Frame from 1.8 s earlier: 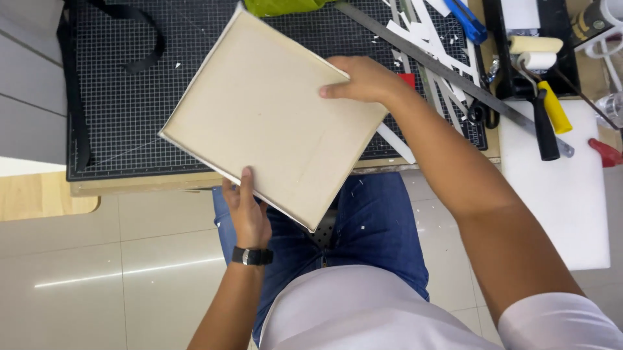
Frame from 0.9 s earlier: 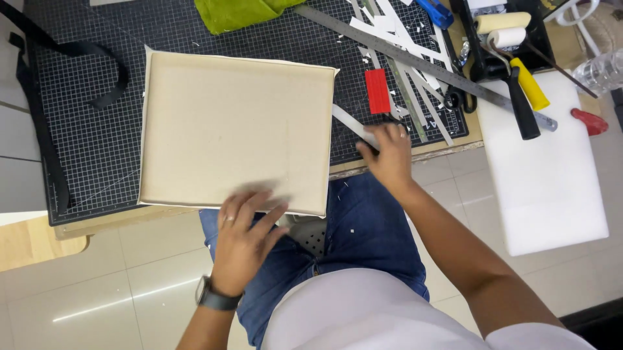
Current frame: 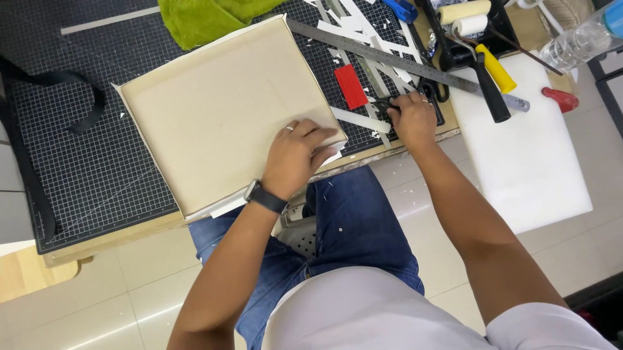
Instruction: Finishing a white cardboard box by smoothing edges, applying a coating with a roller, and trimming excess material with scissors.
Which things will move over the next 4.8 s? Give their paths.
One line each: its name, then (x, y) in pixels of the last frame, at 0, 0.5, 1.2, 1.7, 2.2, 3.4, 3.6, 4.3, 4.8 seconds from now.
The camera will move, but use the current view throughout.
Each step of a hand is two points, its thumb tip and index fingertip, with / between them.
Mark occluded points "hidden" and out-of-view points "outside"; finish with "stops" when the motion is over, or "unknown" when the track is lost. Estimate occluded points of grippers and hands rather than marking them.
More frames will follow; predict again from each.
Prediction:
shallow white cardboard box: (230, 119) (231, 116) (231, 117) (231, 117) (226, 120) (206, 128) stops
small black-handled scissors: (387, 104) (396, 138) (348, 161) (349, 156) (364, 158) (341, 152) (342, 173) (345, 149) (339, 151)
left hand: (331, 146)/(335, 136) (350, 138)/(349, 125) (341, 141)/(341, 118) (339, 142)/(345, 107) (318, 158)/(316, 159) (284, 172)/(285, 172) (288, 170)/(289, 170) (291, 164)/(293, 163) (287, 162)/(287, 161)
right hand: (390, 110)/(395, 104) (390, 152)/(397, 149) (338, 172)/(349, 173) (341, 167)/(351, 172) (359, 177)/(376, 165) (332, 166)/(342, 143) (318, 169)/(333, 145) (320, 153)/(343, 134) (331, 174)/(354, 148)

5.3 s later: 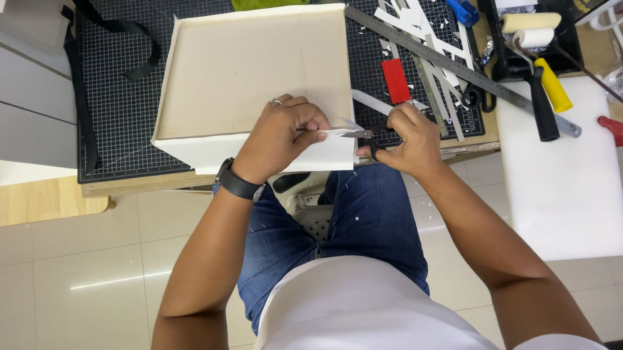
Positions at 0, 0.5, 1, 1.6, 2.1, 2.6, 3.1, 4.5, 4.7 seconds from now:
shallow white cardboard box: (256, 84) (259, 83) (268, 110) (271, 101) (269, 99) (269, 97) (262, 113) (256, 142) (261, 127)
small black-handled scissors: (368, 134) (372, 139) (398, 119) (373, 75) (365, 53) (365, 50) (398, 75) (376, 83) (422, 54)
left hand: (324, 134)/(325, 132) (328, 137)/(329, 135) (339, 176)/(339, 168) (356, 45)/(339, 26) (348, 48)/(337, 25) (354, 47)/(338, 36) (343, 114)/(336, 109) (318, 161)/(313, 158) (333, 137)/(326, 135)
right hand: (358, 148)/(389, 131) (360, 147)/(388, 145) (381, 130)/(400, 139) (361, 93)/(385, 96) (363, 71)/(373, 70) (369, 68)/(374, 68) (388, 91)/(408, 91) (363, 100)/(388, 95) (410, 74)/(431, 77)

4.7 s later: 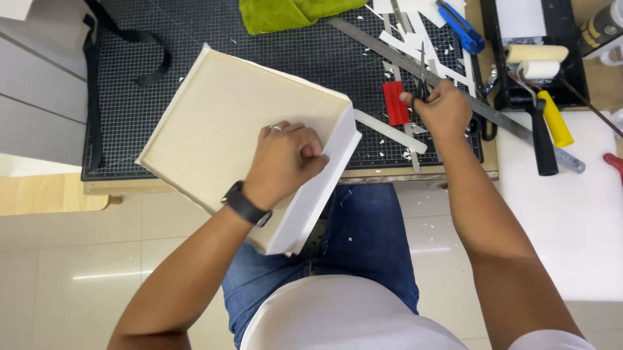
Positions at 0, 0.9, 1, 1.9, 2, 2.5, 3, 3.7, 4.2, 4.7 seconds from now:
shallow white cardboard box: (248, 146) (268, 105) (268, 106) (263, 106) stops
small black-handled scissors: (422, 82) (435, 96) stops
red plastic squeegee: (395, 102) (393, 88) (389, 87) (339, 49) (342, 75) (378, 147) (357, 163) (383, 130) (413, 112) (413, 112)
yellow-handled white roller: (550, 109) (550, 109) (550, 109) (550, 109) (550, 109) (550, 109) (550, 109) (550, 109) (550, 109) (558, 94)
flat white folding stick: (389, 131) (389, 131) (389, 131) (389, 131) (389, 131) (389, 131) (389, 131) (388, 102) (417, 130) (417, 130)
left hand: (322, 160)/(316, 156) (237, 97)/(196, 75) (234, 109)/(188, 88) (322, 104)/(323, 74) (322, 103)/(323, 74) (322, 101)/(323, 71) (322, 100)/(322, 71) (333, 109)/(329, 79) (370, 123)/(362, 84) (368, 120)/(363, 85)
right hand: (409, 100)/(430, 105) (390, 99)/(402, 94) (389, 97)/(397, 92) (361, 69)/(352, 55) (363, 93)/(355, 87) (386, 156)/(387, 141) (373, 174)/(367, 161) (386, 123)/(398, 126) (485, 85)/(501, 78) (555, 103)/(563, 93)

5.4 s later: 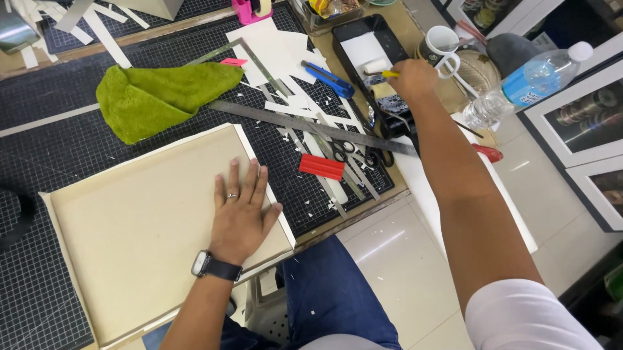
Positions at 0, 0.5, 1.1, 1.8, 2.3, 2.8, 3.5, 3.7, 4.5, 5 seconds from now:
yellow-handled white roller: (391, 74) (397, 69) (398, 72) (402, 66) (413, 84) (418, 88) (275, 166) (272, 168) (276, 147) (273, 146)
left hand: (280, 206)/(265, 167) (281, 206)/(265, 168) (280, 205)/(266, 167) (280, 205)/(265, 166) (280, 204)/(264, 167) (280, 203)/(263, 166) (286, 244)/(274, 207) (282, 247)/(273, 214) (235, 154)/(236, 102) (234, 147)/(239, 100)
right hand: (389, 78)/(393, 72) (401, 70)/(404, 66) (400, 74)/(406, 69) (403, 70)/(408, 66) (415, 89)/(421, 85) (416, 99)/(424, 91) (279, 174)/(278, 161) (276, 174)/(276, 160) (278, 160)/(278, 144) (277, 158)/(274, 143)

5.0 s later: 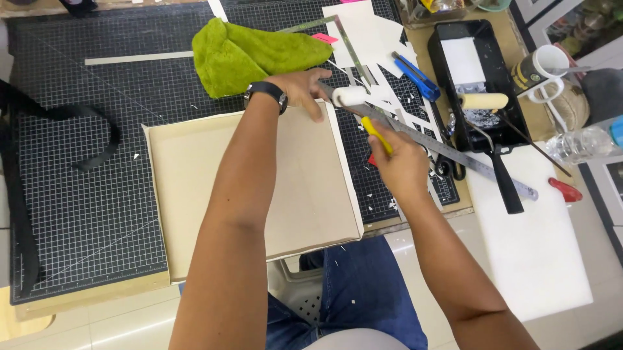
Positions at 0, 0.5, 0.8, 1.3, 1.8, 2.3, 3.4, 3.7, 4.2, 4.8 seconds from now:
red plastic squeegee: (374, 160) (374, 160) (374, 160) (374, 160) (374, 160) (374, 160) (374, 160) (391, 155) (371, 202) (326, 100)
yellow-handled white roller: (371, 127) (401, 205) (371, 166) (392, 217) (390, 220) (411, 252) (510, 152) stops
left hand: (317, 120)/(328, 74) (320, 121)/(334, 73) (320, 122)/(342, 73) (321, 136)/(370, 105) (325, 160)/(374, 144) (329, 159)/(371, 148) (340, 261)/(369, 226) (336, 241)/(361, 225) (322, 155)/(319, 136) (325, 157)/(319, 140)
right hand: (371, 140)/(372, 124) (407, 222)/(404, 196) (376, 186)/(377, 165) (403, 241)/(401, 215) (402, 244)/(400, 219) (426, 275)/(418, 248) (443, 153)/(451, 145) (396, 166)/(406, 152) (370, 205)/(370, 195) (339, 111)/(334, 100)

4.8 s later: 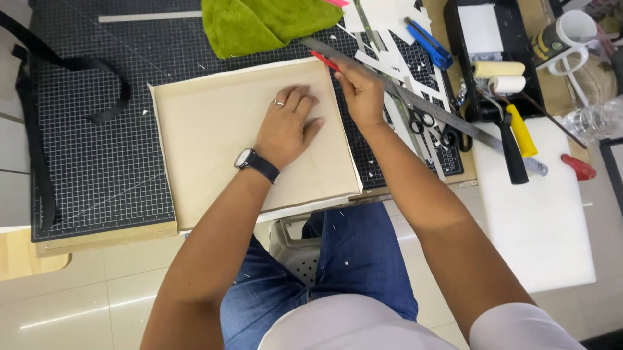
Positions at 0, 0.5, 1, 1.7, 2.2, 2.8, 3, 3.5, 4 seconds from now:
red plastic squeegee: (326, 62) (365, 201) (344, 157) (354, 163) (349, 199) (343, 154) (352, 126) (338, 152) (341, 116)
left hand: (321, 120)/(316, 102) (303, 119)/(334, 92) (315, 125)/(346, 122) (310, 123)/(344, 117) (308, 123)/(343, 118) (308, 122)/(337, 119) (310, 119)/(336, 118) (287, 121)/(324, 85) (312, 95)/(335, 80)
right hand: (338, 73)/(334, 61) (380, 203)/(367, 191) (376, 165)/(353, 153) (377, 171)/(360, 162) (386, 194)/(357, 190) (351, 155)/(347, 134) (355, 134)/(356, 113) (346, 157)/(341, 137) (362, 118)/(346, 114)

